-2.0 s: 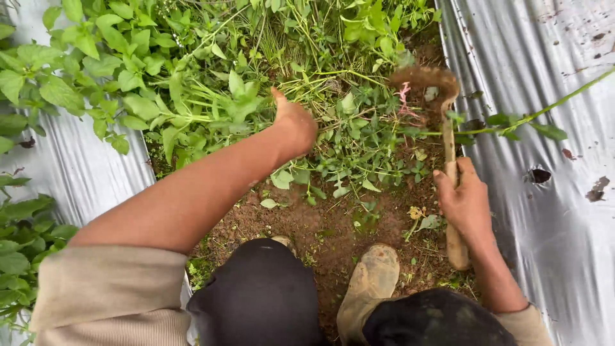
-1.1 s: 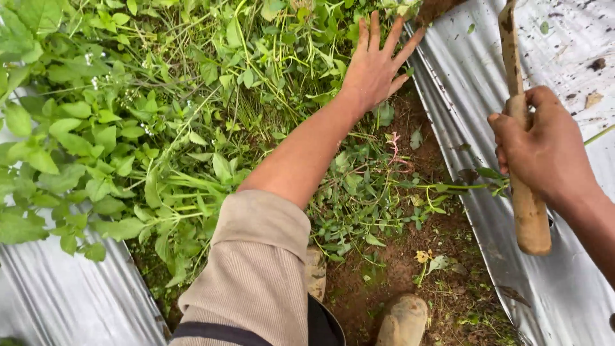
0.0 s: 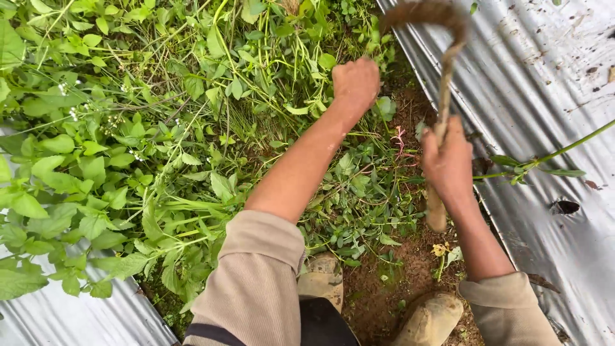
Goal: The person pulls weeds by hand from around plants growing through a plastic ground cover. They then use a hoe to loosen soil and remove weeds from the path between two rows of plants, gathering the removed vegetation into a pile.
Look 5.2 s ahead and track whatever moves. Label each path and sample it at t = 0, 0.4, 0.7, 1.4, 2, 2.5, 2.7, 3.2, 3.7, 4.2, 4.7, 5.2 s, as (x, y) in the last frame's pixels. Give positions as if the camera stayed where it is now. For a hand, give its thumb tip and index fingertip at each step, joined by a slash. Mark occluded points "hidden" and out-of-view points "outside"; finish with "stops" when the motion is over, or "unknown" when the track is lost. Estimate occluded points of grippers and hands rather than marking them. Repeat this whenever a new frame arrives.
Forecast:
curved hand hoe with wooden handle: (445, 96) (458, 87) (450, 121) (487, 91) (459, 71) (436, 101) (415, 68) (405, 70) (372, 90) (381, 106) (457, 84) (437, 100)
left hand: (369, 76)/(360, 82) (341, 76)/(352, 71) (340, 82)/(340, 81) (385, 75)/(347, 44) (347, 58)/(329, 8) (335, 49)/(323, 14) (319, 56)/(316, 34) (316, 58)/(309, 59) (315, 61)/(318, 75) (323, 83)/(317, 99) (365, 94)/(337, 78) (336, 96)/(326, 105)
right hand: (429, 133)/(428, 133) (425, 130)/(426, 133) (433, 162)/(433, 159) (450, 137)/(458, 151) (428, 106)/(431, 113) (415, 139)/(419, 149) (390, 105)/(389, 104) (382, 104)/(383, 101) (360, 116)/(359, 120) (368, 133)/(367, 132) (425, 113)/(426, 116) (413, 140)/(415, 148)

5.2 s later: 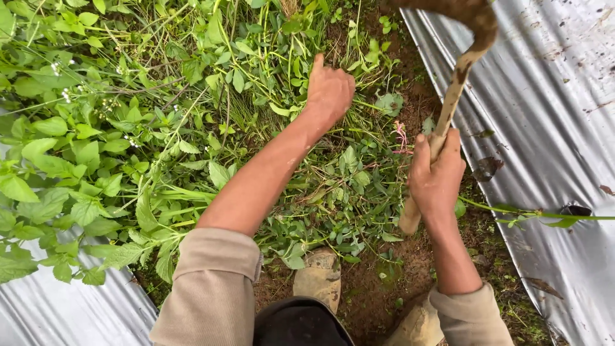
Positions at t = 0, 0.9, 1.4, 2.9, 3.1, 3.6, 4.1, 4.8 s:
curved hand hoe with wooden handle: (452, 96) (406, 146) (462, 140) (410, 102) (390, 172) (393, 200) (465, 129) (471, 132)
pile of leafy green weeds: (341, 194) (341, 194) (341, 194) (315, 188) (319, 192) (323, 198) (330, 202) (330, 202)
left hand: (344, 88)/(333, 97) (328, 132)/(335, 112) (360, 96)/(325, 51) (311, 115)/(311, 118) (305, 130)/(304, 127) (297, 153)/(294, 153) (354, 147)/(319, 127) (373, 118)/(386, 123)
right hand: (423, 138)/(424, 145) (395, 172)/(391, 175) (446, 181)/(453, 188) (385, 139)/(379, 142) (387, 192)/(387, 198) (393, 223)/(391, 228) (448, 165)/(454, 174) (450, 168)/(454, 175)

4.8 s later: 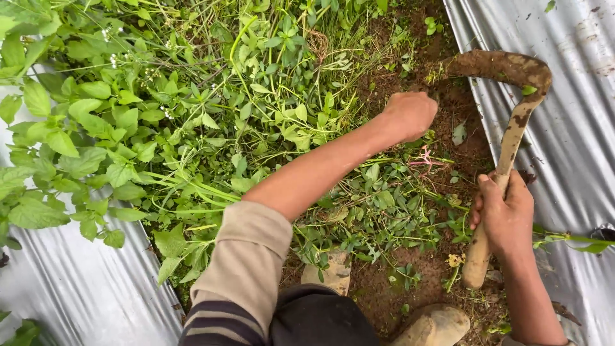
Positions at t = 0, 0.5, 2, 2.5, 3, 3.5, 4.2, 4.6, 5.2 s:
curved hand hoe with wooden handle: (509, 144) (495, 144) (489, 181) (498, 170) (465, 140) (535, 126) (431, 98) (404, 105) (422, 95)
pile of leafy green weeds: (356, 197) (356, 197) (333, 174) (337, 184) (325, 226) (332, 201) (319, 197) stops
left hand: (406, 122)/(418, 128) (379, 20)/outside (396, 191)/(381, 145) (360, 154)/(330, 114) (371, 251)/(339, 198) (384, 131)/(385, 97) (320, 94)/(307, 97) (316, 90)/(313, 102) (314, 97)/(313, 111)
right hand: (483, 178)/(486, 186) (472, 179)/(475, 186) (481, 208)/(489, 219) (483, 197)/(494, 212) (448, 171)/(454, 181) (498, 144)/(509, 143) (408, 128)/(404, 129) (391, 135)/(385, 139) (404, 123)/(398, 126)

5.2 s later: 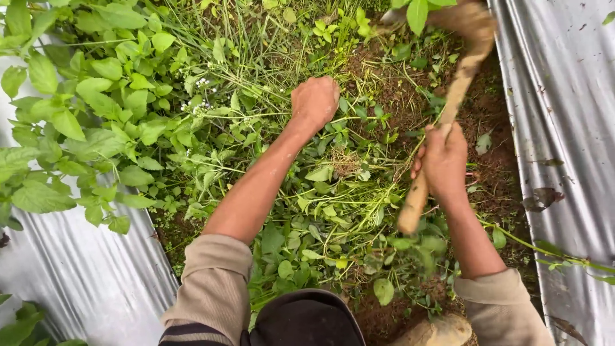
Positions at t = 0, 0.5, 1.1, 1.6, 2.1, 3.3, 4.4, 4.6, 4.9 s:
curved hand hoe with wooden handle: (454, 101) (440, 97) (441, 105) (461, 108) (412, 154) (415, 155) (458, 120) (444, 94) (380, 137)
pile of leafy green weeds: (332, 192) (329, 192) (328, 195) (331, 196) (332, 200) (335, 222) (333, 207) (330, 205) (329, 201)
left hand: (333, 90)/(330, 105) (327, 96)/(322, 103) (328, 98)/(328, 118) (329, 107)/(329, 126) (329, 111)/(326, 130) (318, 176)/(323, 187) (307, 118)/(277, 100) (303, 120)/(290, 130) (293, 123)/(292, 138)
right hand: (431, 129)/(424, 131) (413, 134)/(407, 135) (418, 136)/(412, 136) (429, 138)/(423, 139) (406, 178)/(398, 182) (409, 173)/(404, 180) (442, 158)/(443, 165) (419, 113)/(413, 117) (383, 161)/(383, 153)

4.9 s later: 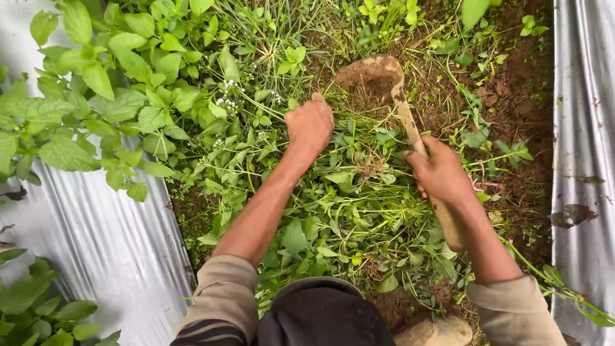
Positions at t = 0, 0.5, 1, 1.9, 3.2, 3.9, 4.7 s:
curved hand hoe with wooden handle: (412, 133) (436, 106) (404, 121) (438, 111) (444, 197) (473, 161) (492, 51)
pile of leafy green weeds: (348, 192) (345, 192) (352, 195) (357, 197) (353, 225) (358, 208) (363, 219)
left hand: (321, 108)/(317, 123) (321, 108)/(318, 116) (324, 111)/(324, 121) (326, 128)/(324, 135) (334, 189)/(319, 209) (353, 137)/(335, 104) (337, 178)/(322, 166)
right hand: (412, 158)/(412, 149) (432, 141)/(428, 136) (410, 152)/(407, 152) (428, 146)/(424, 149) (451, 224)/(454, 231) (467, 191)/(466, 197) (482, 92)/(493, 88)

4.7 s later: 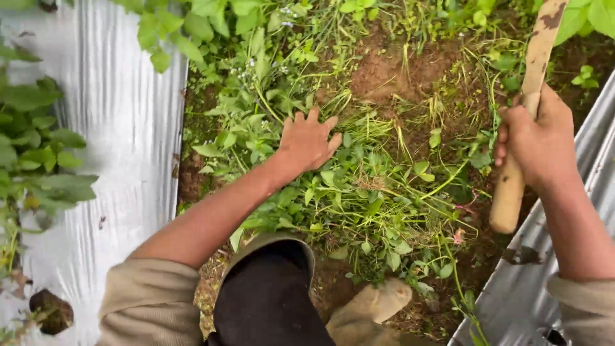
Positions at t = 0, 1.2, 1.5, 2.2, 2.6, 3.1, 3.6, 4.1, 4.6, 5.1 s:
curved hand hoe with wooden handle: (533, 77) (417, 213) (474, 159) (449, 123) (413, 161) (475, 177) (420, 221) (490, 151) (505, 165) (503, 152)
pile of leafy green weeds: (346, 183) (326, 235) (325, 221) (337, 198) (333, 203) (332, 210) (325, 214) (329, 215) (328, 218) (329, 220)
left hand: (342, 135)/(333, 120) (312, 206)/(300, 191) (361, 132)/(368, 103) (336, 104)/(331, 105) (326, 139)/(322, 145) (299, 146)/(319, 122) (300, 78)/(307, 72) (367, 169)/(375, 129) (353, 178)/(354, 145) (353, 187)/(354, 153)
right hand: (505, 112)/(516, 111) (414, 235)/(418, 239) (460, 191)/(461, 190) (427, 152)/(425, 149) (408, 186)/(407, 187) (453, 198)/(457, 199) (415, 237)/(414, 246) (457, 170)/(460, 172) (473, 187)/(479, 190) (476, 167)/(480, 169)

